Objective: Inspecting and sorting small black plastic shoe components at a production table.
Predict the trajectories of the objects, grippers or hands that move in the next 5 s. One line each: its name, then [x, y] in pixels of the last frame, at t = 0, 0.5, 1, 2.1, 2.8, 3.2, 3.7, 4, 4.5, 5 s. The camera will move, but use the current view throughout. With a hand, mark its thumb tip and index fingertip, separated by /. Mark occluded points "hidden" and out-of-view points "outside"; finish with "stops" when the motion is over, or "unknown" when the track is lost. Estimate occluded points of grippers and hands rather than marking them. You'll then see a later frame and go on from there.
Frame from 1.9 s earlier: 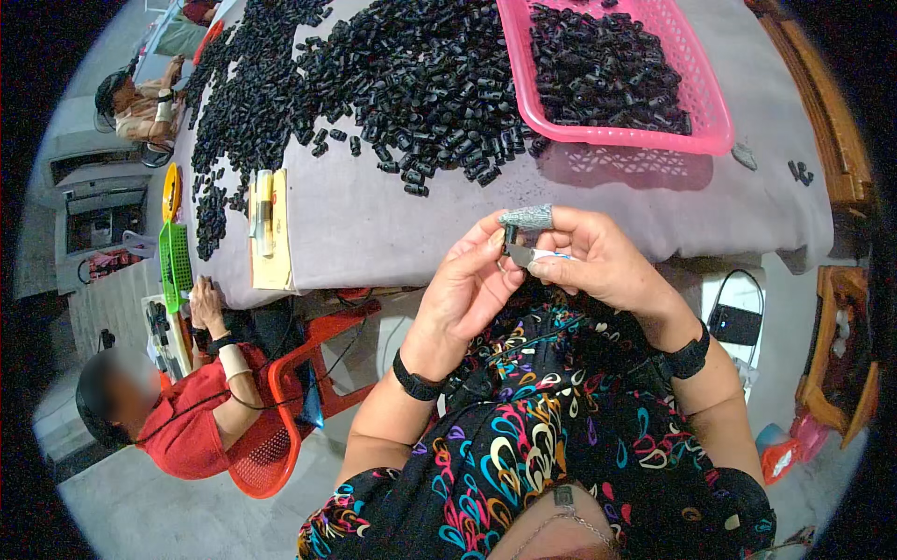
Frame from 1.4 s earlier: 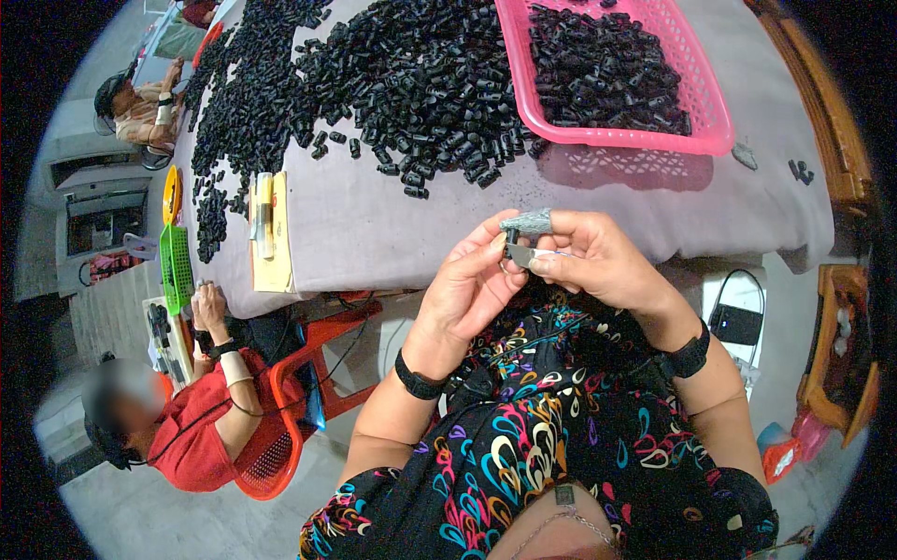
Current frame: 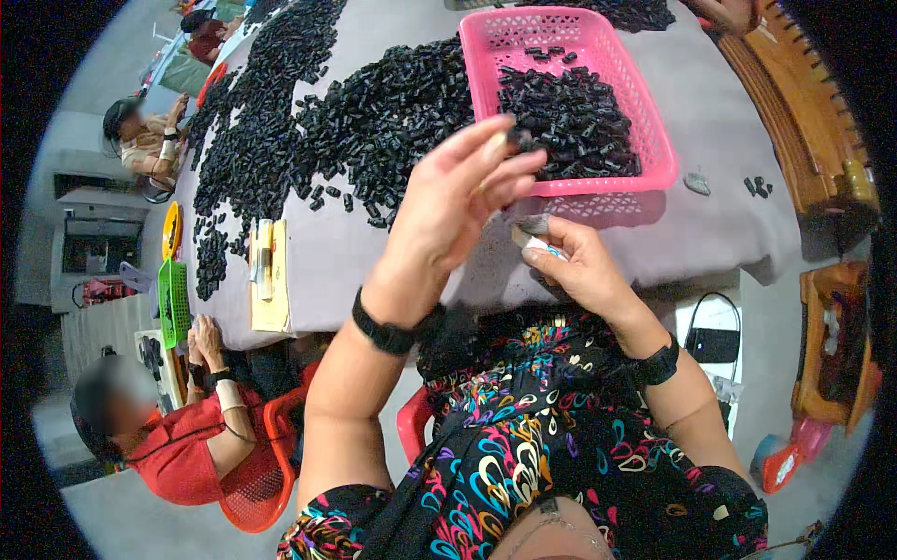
small knife with white and blue handle: [538, 245] [536, 243] [536, 245] [533, 250] [532, 251] [533, 251] [532, 250] [526, 264] [529, 259] [530, 254]
small black plastic shoe component: [401, 238] [401, 238] [405, 246] [470, 264] [464, 266] [451, 257] [461, 259] [495, 269] [507, 279] [489, 278]
left hand: [498, 138]/[509, 123] [363, 244]/[364, 229] [419, 250]/[408, 243] [464, 264]/[477, 248] [458, 262]/[467, 250] [454, 261]/[467, 238] [450, 254]/[472, 242] [479, 265]/[501, 256] [497, 274]/[514, 272] [480, 273]/[494, 258]
right hand: [528, 253]/[516, 235] [527, 252]/[518, 238] [528, 255]/[516, 237] [526, 258]/[515, 242] [523, 260]/[513, 245] [524, 259]/[512, 241] [523, 260]/[512, 242] [515, 277]/[501, 255] [517, 267]/[505, 257] [518, 266]/[506, 252]

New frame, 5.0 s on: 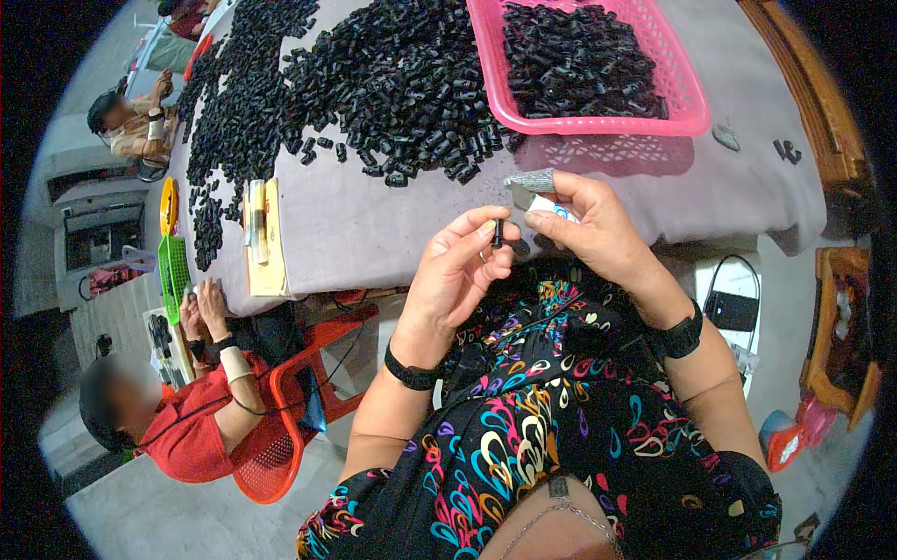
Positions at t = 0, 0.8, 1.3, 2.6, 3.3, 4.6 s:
small knife with white and blue handle: [544, 206] [537, 217] [525, 235] [525, 249] stops
small black plastic shoe component: [498, 232] [487, 230] [479, 226] [489, 234] stops
left hand: [487, 227]/[503, 209] [475, 222]/[493, 207] [466, 224]/[478, 201] [476, 227]/[491, 196] stops
right hand: [531, 218]/[516, 203] [527, 226]/[509, 206] [526, 246]/[520, 229] [517, 265]/[493, 227] [514, 264]/[492, 238] [516, 269]/[490, 235]

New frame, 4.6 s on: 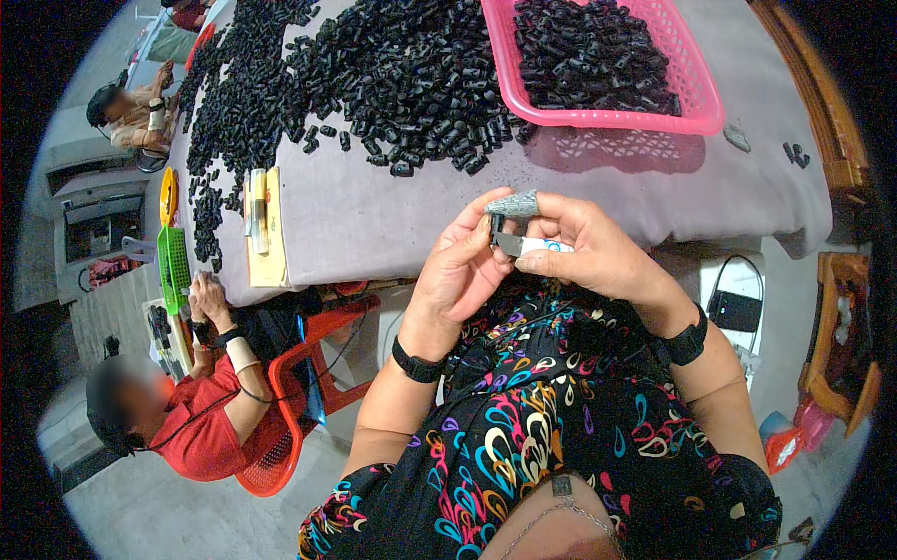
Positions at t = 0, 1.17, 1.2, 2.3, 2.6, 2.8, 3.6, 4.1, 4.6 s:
small knife with white and blue handle: [531, 246] [538, 234] [537, 234] [553, 192] [551, 194] [549, 195] [550, 197] [549, 201] [555, 204]
small black plastic shoe component: [476, 164] [476, 164] [476, 164] [476, 164] [476, 163] [484, 171] [498, 198] [518, 220] [508, 209]
left hand: [484, 218]/[504, 189] [488, 228]/[514, 189] [487, 230]/[515, 190] [418, 104]/[420, 81] [464, 170]/[464, 155] [474, 177]/[469, 166] [486, 202]/[498, 192] [520, 229]/[525, 208] [509, 211]/[519, 199]
right hand: [525, 263]/[499, 228] [527, 255]/[502, 227] [528, 255]/[503, 227] [543, 199]/[530, 191] [538, 204]/[525, 195] [537, 203]/[528, 197] [538, 206]/[522, 193] [539, 214]/[522, 188] [540, 215]/[527, 190]

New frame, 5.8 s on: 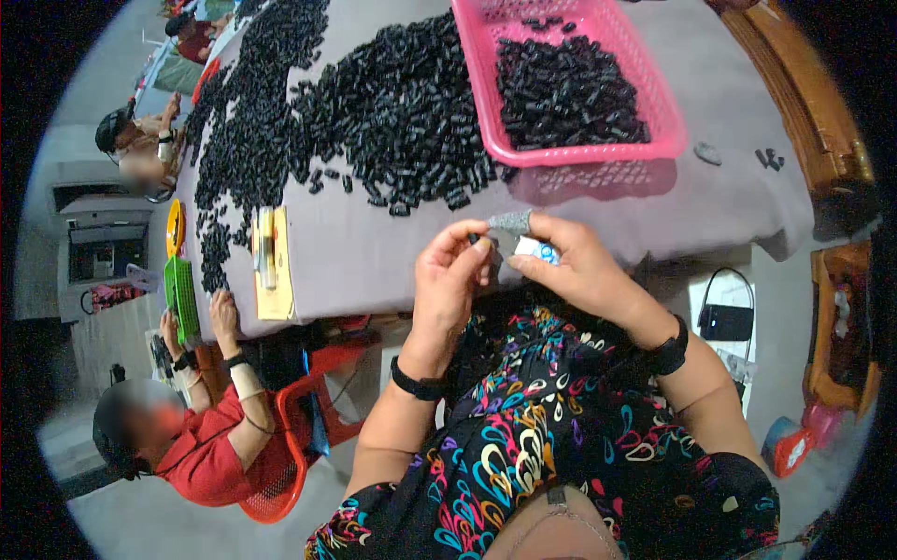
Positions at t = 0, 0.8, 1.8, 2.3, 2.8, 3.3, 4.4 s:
small knife with white and blue handle: [528, 248] [522, 263] [519, 270] [520, 272] [526, 255] [522, 269] [552, 219]
small black plastic shoe component: [475, 242] [480, 243] [488, 251] [488, 253] [493, 262] [492, 257] hidden
left hand: [486, 243]/[485, 225] [467, 240]/[480, 222] [476, 246]/[488, 224] [477, 249]/[490, 224] [481, 255]/[496, 226] [477, 254]/[493, 225] [517, 140]/[530, 116]
right hand: [518, 261]/[506, 233] [514, 271]/[491, 240] [511, 280]/[491, 257] [508, 282]/[489, 256] [514, 269]/[495, 253] [512, 283]/[489, 256] [533, 225]/[522, 206]

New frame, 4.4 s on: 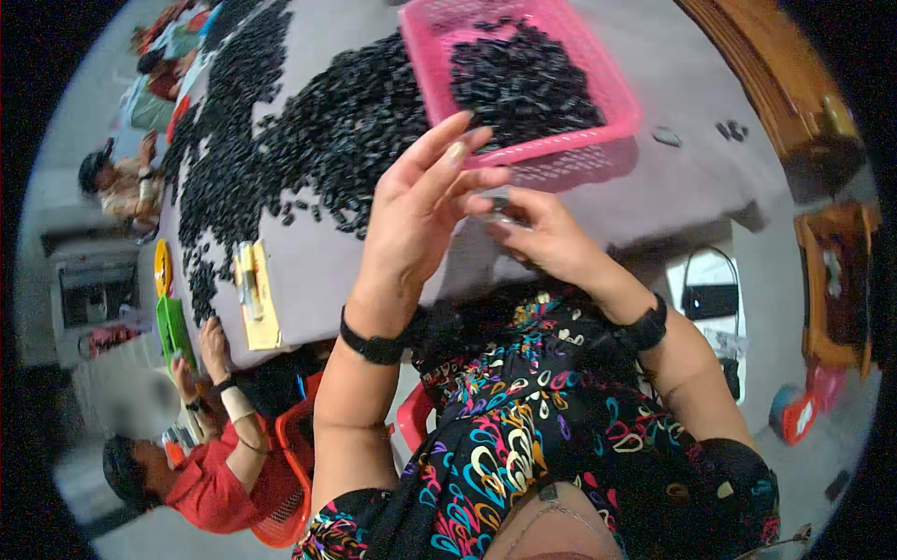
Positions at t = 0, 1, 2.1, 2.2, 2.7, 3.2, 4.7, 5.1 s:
small knife with white and blue handle: [510, 221] [392, 255] [405, 247] [419, 243] [468, 263] [481, 255] [468, 272] [472, 272]
small black plastic shoe component: [346, 227] [346, 227] [346, 227] [346, 227] [346, 227] [353, 231] [440, 265] [446, 267]
left hand: [459, 151]/[473, 125] [753, 551]/[725, 515] [666, 424]/[667, 369] [626, 382]/[632, 333] [337, 230]/[339, 220] [357, 237]/[349, 228] [428, 260]/[437, 232] [432, 259]/[442, 233]
right hand: [491, 230]/[480, 213] [399, 259]/[391, 245] [406, 255]/[398, 235] [419, 256]/[413, 234] [466, 273]/[476, 260] [479, 265]/[470, 250] [466, 282]/[445, 260] [471, 277]/[449, 263]

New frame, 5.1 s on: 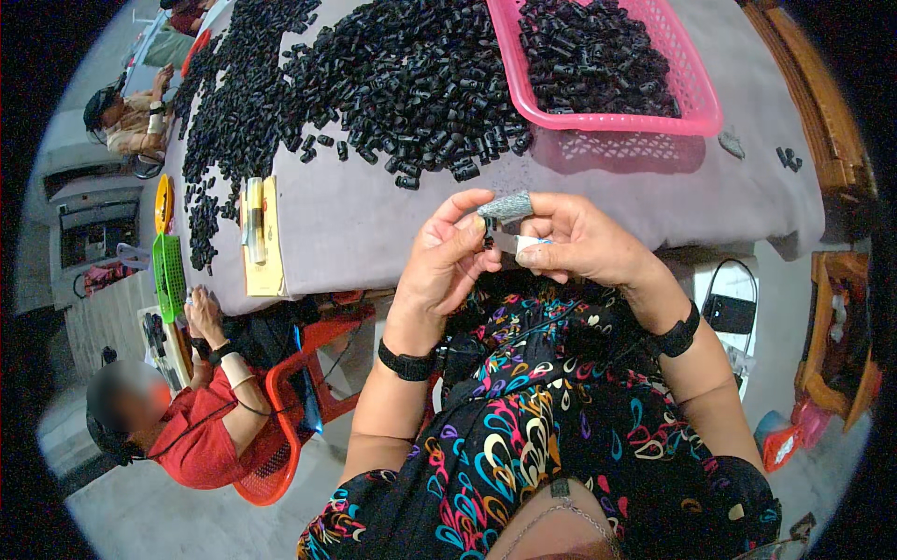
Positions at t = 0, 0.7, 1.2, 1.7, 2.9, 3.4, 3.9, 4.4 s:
small knife with white and blue handle: [527, 245] [530, 230] [532, 216] [536, 212] [545, 206] [551, 184] stops
small black plastic shoe component: [489, 232] [481, 225] [490, 223] [495, 229] [504, 241] [516, 246] [514, 255] [511, 253]
left hand: [477, 221]/[488, 193] [466, 224]/[473, 203] [472, 225]/[475, 214] [492, 238]/[482, 221] [499, 249]/[497, 227] [515, 254]/[509, 228] [514, 256]/[504, 222] [511, 258]/[505, 232]
right hand: [523, 250]/[496, 229] [524, 228]/[499, 216] [518, 232]/[504, 203] [517, 229]/[518, 215] [534, 219]/[525, 191] [551, 202]/[555, 178] [517, 244]/[527, 232] [542, 198]/[532, 173]

